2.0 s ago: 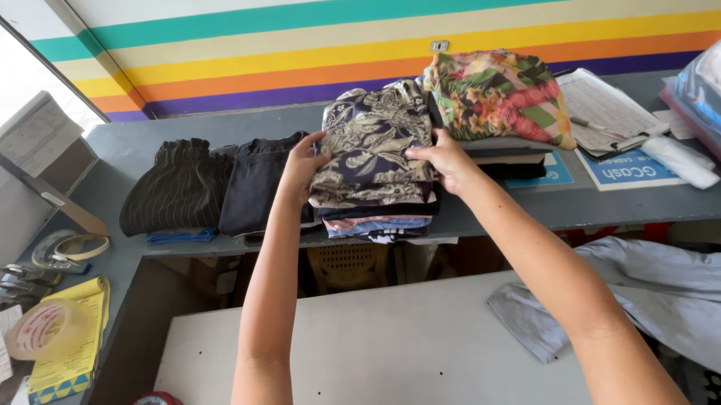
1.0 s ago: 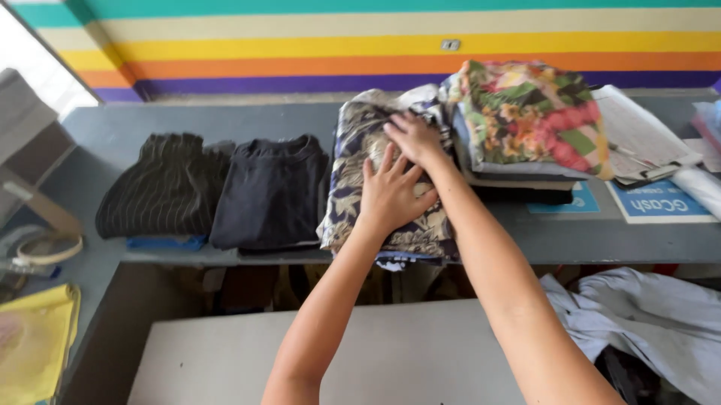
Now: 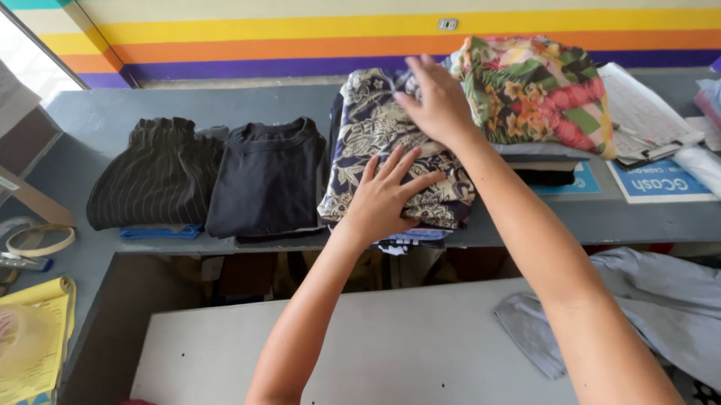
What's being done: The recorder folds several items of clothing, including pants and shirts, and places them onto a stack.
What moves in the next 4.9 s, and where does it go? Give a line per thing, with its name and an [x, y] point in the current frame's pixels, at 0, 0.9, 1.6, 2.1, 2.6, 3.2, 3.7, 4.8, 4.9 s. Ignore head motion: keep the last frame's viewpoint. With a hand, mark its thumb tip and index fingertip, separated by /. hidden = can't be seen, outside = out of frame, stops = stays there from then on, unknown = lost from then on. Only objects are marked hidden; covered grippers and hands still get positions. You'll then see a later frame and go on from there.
navy and cream floral garment: [397, 149] [411, 159] stops
pink tie-dye shirt: hidden hidden hidden [627, 377] [623, 380] [579, 393] [590, 386] [632, 332] [606, 334]
light grey garment: [653, 306] [653, 306] [653, 306] outside outside outside outside outside outside
left hand: [412, 222]/[441, 171] [462, 305]/[482, 293] [566, 396]/[578, 384] [634, 353]/[639, 333] [622, 314]/[633, 299] [619, 319]/[636, 304] [618, 325]/[636, 308] [646, 352]/[671, 348] [628, 337]/[632, 317]
right hand: [394, 98]/[403, 67] [485, 236]/[495, 213] [599, 384]/[603, 378] [611, 394]/[607, 395] [593, 365]/[603, 369] outside outside [645, 393]/[655, 385] outside/[650, 392]

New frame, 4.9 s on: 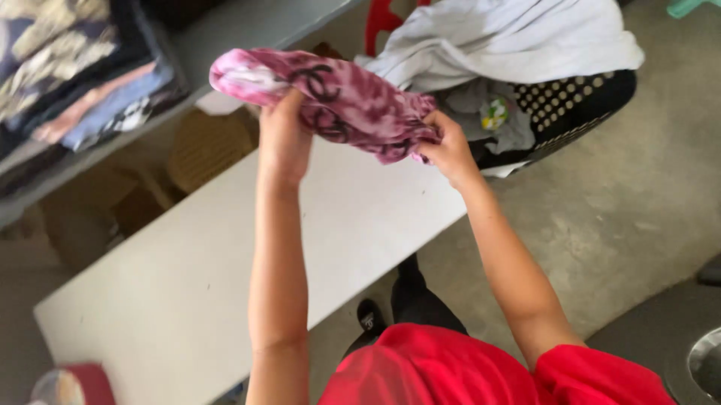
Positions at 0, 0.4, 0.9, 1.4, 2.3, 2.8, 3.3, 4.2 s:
pink tie-dye shirt: [336, 104] [287, 281] [349, 356] [390, 364] [373, 366] [351, 369] [363, 336] [363, 383]
left hand: [318, 93]/[310, 74] [163, 244]/[149, 242] [215, 401]/[213, 394] outside outside outside outside [341, 362]/[342, 357]
right hand: [416, 147]/[419, 131] [371, 228]/[383, 232] [421, 278]/[428, 281] [444, 278]/[442, 271] [439, 255]/[440, 258] [424, 297]/[414, 285] [445, 214]/[441, 218] [349, 363]/[343, 354]

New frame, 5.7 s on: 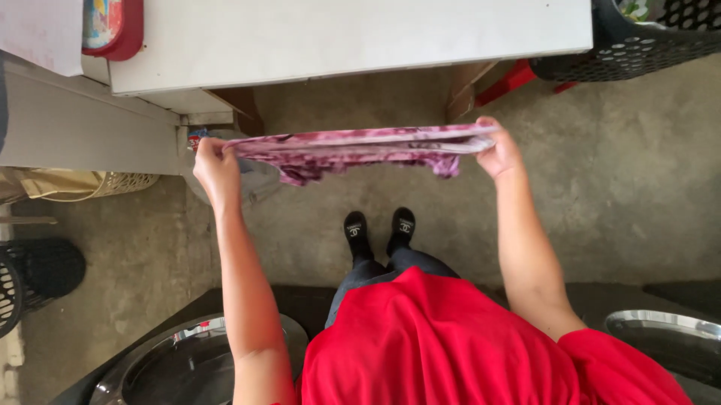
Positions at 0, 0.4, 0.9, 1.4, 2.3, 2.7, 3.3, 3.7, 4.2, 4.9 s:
pink tie-dye shirt: [360, 151] [357, 116] [354, 103] [351, 98] outside outside outside [341, 11] outside outside
left hand: [227, 147]/[228, 146] [228, 131]/[222, 129] [200, 130]/[198, 122] [173, 75]/[175, 71] outside outside outside outside outside outside
right hand: [477, 129]/[478, 121] [500, 89]/[489, 75] [503, 74]/[498, 69] [543, 35]/[534, 39] outside outside outside outside outside outside

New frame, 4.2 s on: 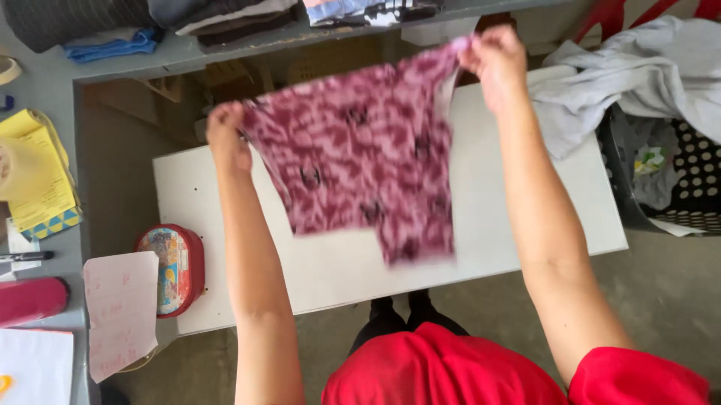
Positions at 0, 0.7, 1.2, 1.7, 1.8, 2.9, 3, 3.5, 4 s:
pink tie-dye shirt: [366, 158] [363, 153] [366, 168] [374, 184] [374, 193] [375, 190] [375, 190] [383, 196] [380, 199]
left hand: [241, 107]/[231, 107] [287, 209]/[276, 202] [310, 212]/[290, 196] [337, 221]/[318, 203] [339, 235]/[319, 218] [341, 195]/[354, 178] [323, 185]/[335, 174] [295, 150]/[298, 140] [290, 194]/[288, 186]
right hand: [474, 44]/[485, 40] [466, 170]/[473, 161] [443, 178]/[457, 159] [416, 203]/[419, 177] [418, 220]/[421, 194] [386, 247]/[381, 241] [387, 232]/[384, 226] [429, 112]/[441, 100] [447, 151]/[454, 141]

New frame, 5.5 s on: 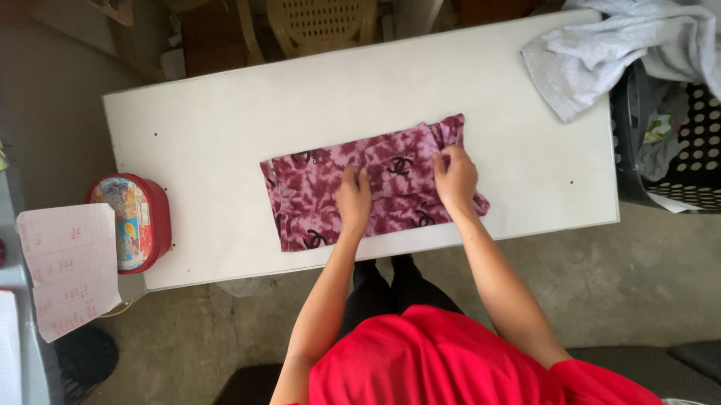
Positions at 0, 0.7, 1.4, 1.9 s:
pink tie-dye shirt: [370, 189] [369, 171] [373, 162] [407, 155]
left hand: [366, 173]/[362, 174] [288, 170]/[266, 157] [312, 152]/[300, 151] [400, 147]/[388, 118]
right hand: [436, 156]/[442, 156] [433, 134]/[444, 108] [390, 149]/[390, 127] [437, 141]/[442, 137]

